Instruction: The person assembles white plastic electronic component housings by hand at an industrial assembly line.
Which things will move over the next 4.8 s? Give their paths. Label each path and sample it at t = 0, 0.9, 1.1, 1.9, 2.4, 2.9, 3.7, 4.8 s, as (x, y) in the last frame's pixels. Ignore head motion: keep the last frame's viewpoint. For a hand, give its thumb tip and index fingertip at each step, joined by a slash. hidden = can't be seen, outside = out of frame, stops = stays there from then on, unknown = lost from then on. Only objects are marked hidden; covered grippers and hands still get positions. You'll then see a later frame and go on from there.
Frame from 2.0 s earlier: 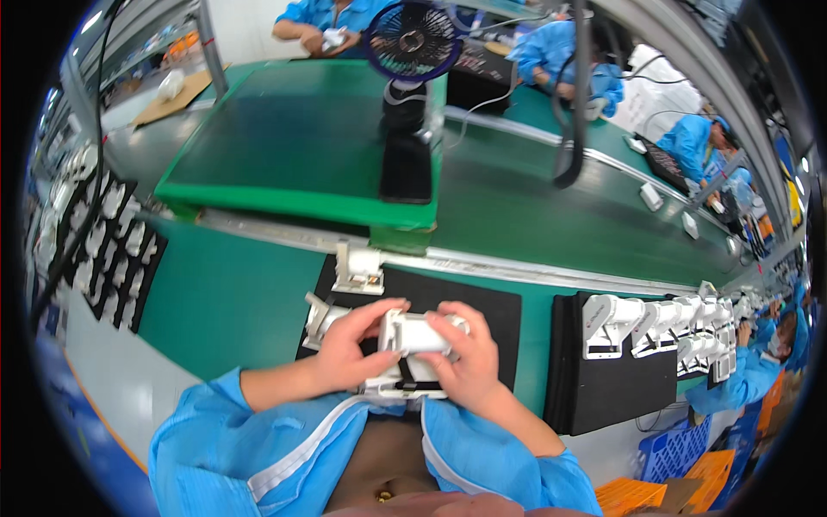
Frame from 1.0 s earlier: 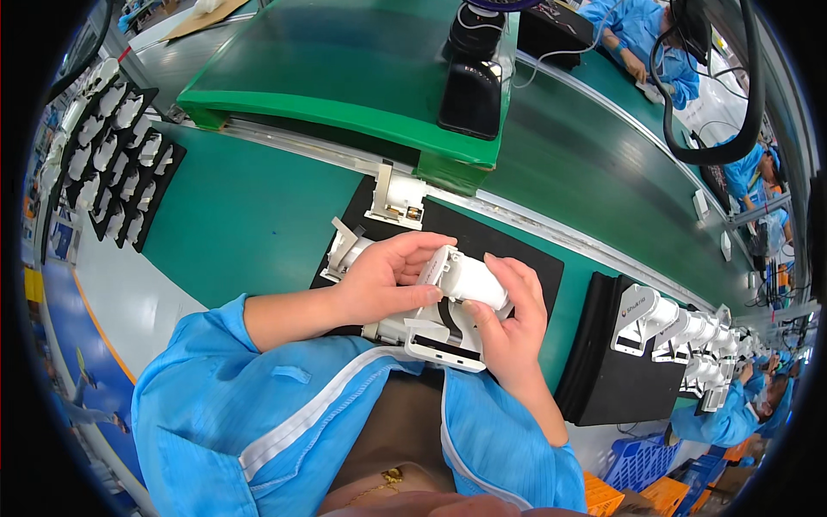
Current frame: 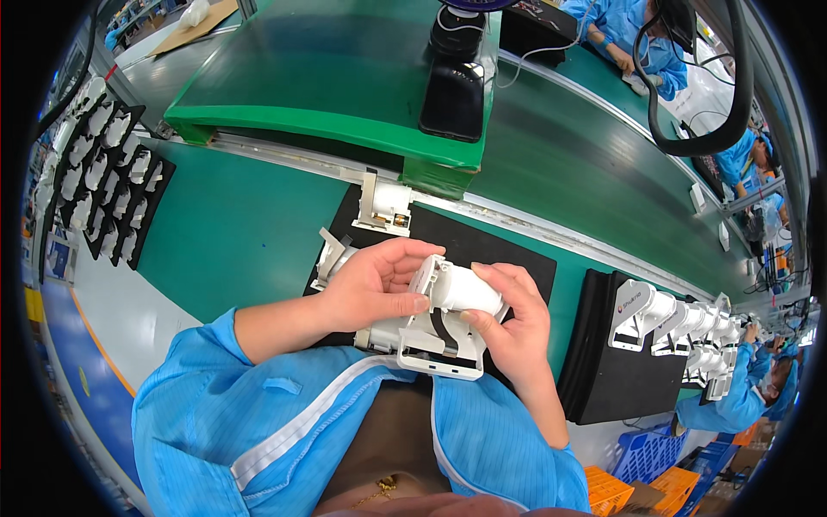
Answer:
white assembled printer housing: (452, 308) (459, 291) (453, 289) (449, 317) (438, 302) (451, 308) (621, 370) (675, 363)
left hand: (425, 307)/(441, 253) (430, 331)/(433, 257) (423, 316)/(430, 242) (423, 323)/(447, 257) (427, 304)/(441, 257) (445, 339)/(450, 277) (437, 374)/(467, 251) (637, 325)/(631, 287)
right hand: (462, 315)/(476, 268) (450, 308)/(486, 265) (454, 310)/(477, 262) (453, 321)/(471, 283) (444, 311)/(453, 279) (475, 344)/(528, 284) (634, 393)/(674, 365) (712, 334)/(709, 325)

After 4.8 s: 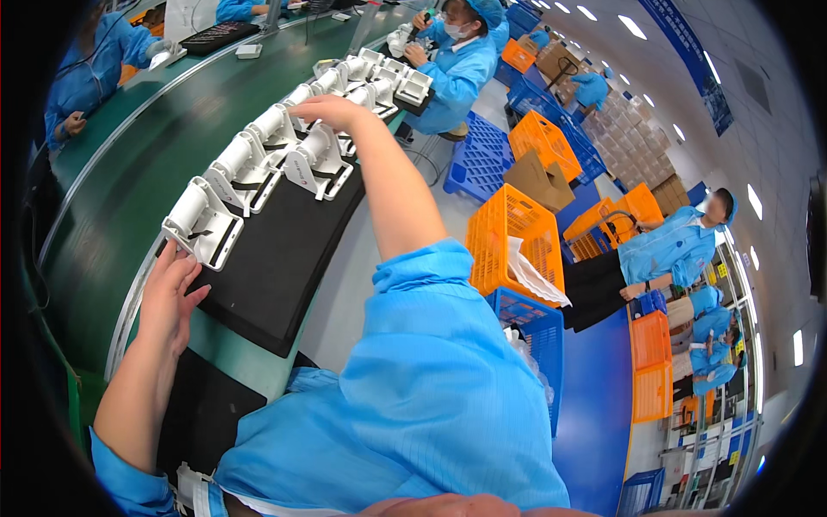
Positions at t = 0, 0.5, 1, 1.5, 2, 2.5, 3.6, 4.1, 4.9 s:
white plastic housing frame with logo: hidden hidden hidden hidden hidden hidden (152, 465) (177, 476) (200, 466)
white cylindrical printer module: (197, 495) (197, 495) (197, 495) (197, 495) (197, 498) (196, 502) (161, 351) (184, 457) (189, 458)
right hand: (291, 112)/(296, 106) (223, 262)/(216, 247) (169, 448)/(131, 422) (189, 459)/(159, 462) (210, 495)/(189, 498) (217, 499)/(172, 486) (182, 373)/(136, 319) (219, 466)/(156, 426) (225, 465)/(165, 425)

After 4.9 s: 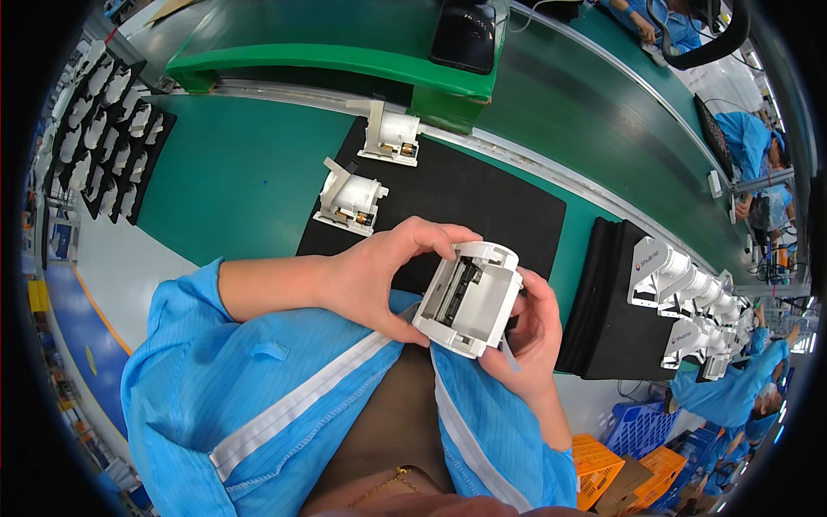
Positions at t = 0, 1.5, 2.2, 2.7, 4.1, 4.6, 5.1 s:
white plastic housing frame with logo: (452, 300) (455, 306) (454, 308) (453, 313) (446, 319) (435, 326) (437, 319)
white cylindrical printer module: (478, 301) (484, 306) (488, 306) (483, 313) (483, 295) (467, 303) (466, 280)
left hand: (420, 340)/(453, 256) (420, 344)/(470, 264) (417, 354)/(475, 258) (416, 353)/(475, 268) (424, 324)/(476, 256) (411, 276)/(460, 269) (422, 237)/(463, 256)
right hand: (474, 343)/(512, 270) (479, 349)/(533, 290) (481, 348)/(521, 288) (483, 346)/(524, 293) (471, 342)/(513, 280) (474, 325)/(491, 288) (476, 313)/(492, 262)

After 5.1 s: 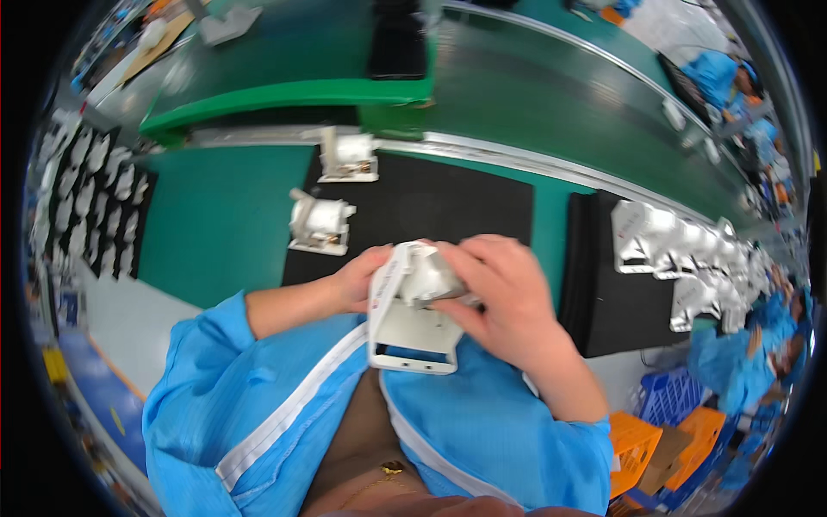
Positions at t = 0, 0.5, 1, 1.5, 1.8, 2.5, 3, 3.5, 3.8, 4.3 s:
white plastic housing frame with logo: (411, 317) (415, 299) (416, 303) (416, 302) (415, 301) (421, 304) (420, 301) (422, 294) (434, 284) (656, 317)
white cylindrical printer module: (432, 274) (419, 256) (439, 268) (444, 275) (444, 277) (444, 276) (437, 267) (428, 272) (436, 258) (672, 300)
left hand: (384, 243)/(431, 253) (401, 264)/(421, 233) (417, 287)/(430, 241) (411, 296)/(427, 243) (409, 295)/(427, 243) (408, 304)/(427, 246) (408, 292)/(424, 243) (405, 294)/(411, 249) (419, 276)/(421, 238) (461, 294)/(469, 192)
right hand: (443, 304)/(441, 250) (430, 290)/(439, 246) (450, 297)/(456, 263) (451, 309)/(454, 273) (451, 309)/(452, 274) (450, 304)/(452, 276) (445, 294)/(443, 266) (430, 294)/(452, 249) (446, 282)/(478, 228) (673, 314)/(695, 284)

